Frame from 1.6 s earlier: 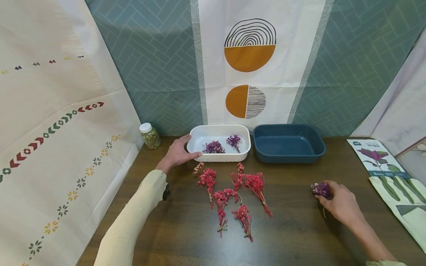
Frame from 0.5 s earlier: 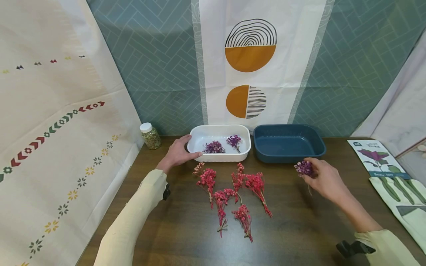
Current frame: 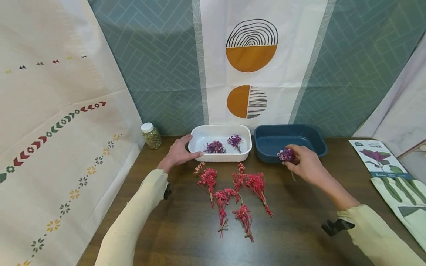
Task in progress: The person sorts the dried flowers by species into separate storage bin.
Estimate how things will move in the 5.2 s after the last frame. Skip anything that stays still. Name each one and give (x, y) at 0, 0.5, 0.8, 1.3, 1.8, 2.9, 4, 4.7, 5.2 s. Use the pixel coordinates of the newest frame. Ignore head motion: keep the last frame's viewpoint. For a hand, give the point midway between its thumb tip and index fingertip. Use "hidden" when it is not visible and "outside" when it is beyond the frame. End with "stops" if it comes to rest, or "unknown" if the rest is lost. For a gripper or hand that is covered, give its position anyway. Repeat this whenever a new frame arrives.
purple dried flower bunch: (288, 156) (266, 142) (257, 138) (241, 136) (234, 135) (230, 144) stops
right hand: (284, 156) (263, 142) (252, 138) (237, 136) (230, 135) (231, 135) (281, 132) (321, 139) (320, 147)

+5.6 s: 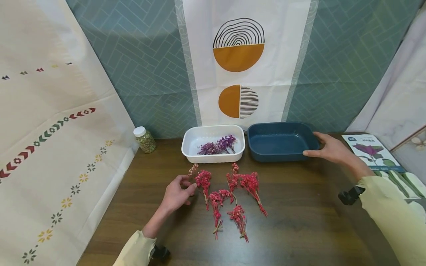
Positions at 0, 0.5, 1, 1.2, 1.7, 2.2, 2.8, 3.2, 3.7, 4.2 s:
red dried flower bunch with pale sprig: (204, 182) (204, 182) (204, 180) (205, 180) (202, 182) (201, 183) (202, 182) (202, 177) (213, 165) (230, 153)
left hand: (191, 181) (195, 183) (199, 178) (199, 179) (198, 181) (197, 183) (198, 181) (198, 175) (210, 163) (228, 151)

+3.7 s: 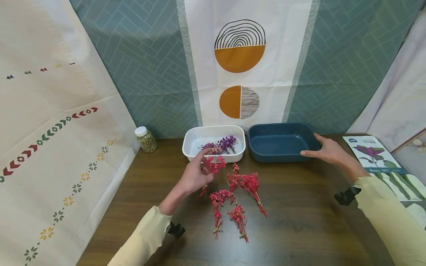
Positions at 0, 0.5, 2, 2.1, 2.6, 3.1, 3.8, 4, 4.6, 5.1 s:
red dried flower bunch with pale sprig: (214, 166) (231, 153) (269, 132) (271, 131) (276, 133) (283, 149) stops
left hand: (211, 163) (229, 151) (267, 129) (269, 129) (274, 131) (271, 133) (229, 155) (221, 168) (214, 194) (217, 202)

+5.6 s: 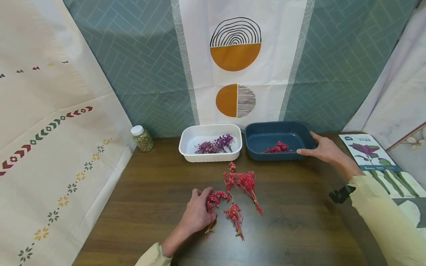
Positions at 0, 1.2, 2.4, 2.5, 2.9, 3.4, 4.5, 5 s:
red dried flower bunch with side branch: (214, 202) (209, 199) (218, 174) (221, 168) (237, 150) (256, 138) (270, 130) (272, 142)
left hand: (213, 203) (208, 200) (219, 170) (223, 166) (239, 149) (254, 137) (265, 128) (265, 132)

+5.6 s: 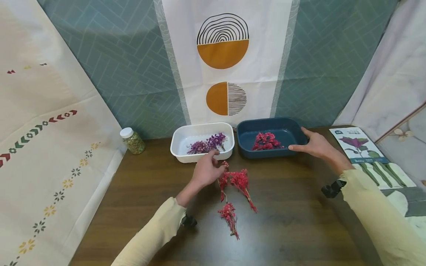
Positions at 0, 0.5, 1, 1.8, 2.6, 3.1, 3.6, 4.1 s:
slender red dried flower bunch: (223, 180) (223, 180) (224, 178) (220, 175) (217, 170) (220, 165) (228, 152) (240, 136)
left hand: (221, 160) (221, 176) (222, 177) (217, 175) (215, 171) (219, 166) (227, 155) (240, 138)

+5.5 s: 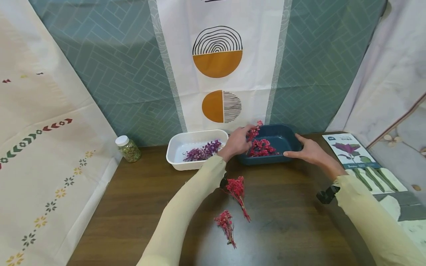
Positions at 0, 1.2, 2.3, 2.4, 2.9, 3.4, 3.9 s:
slender red dried flower bunch: (253, 133) (263, 144) stops
left hand: (253, 135) (242, 145) (222, 212) (223, 214) (229, 220) (226, 225) (225, 227)

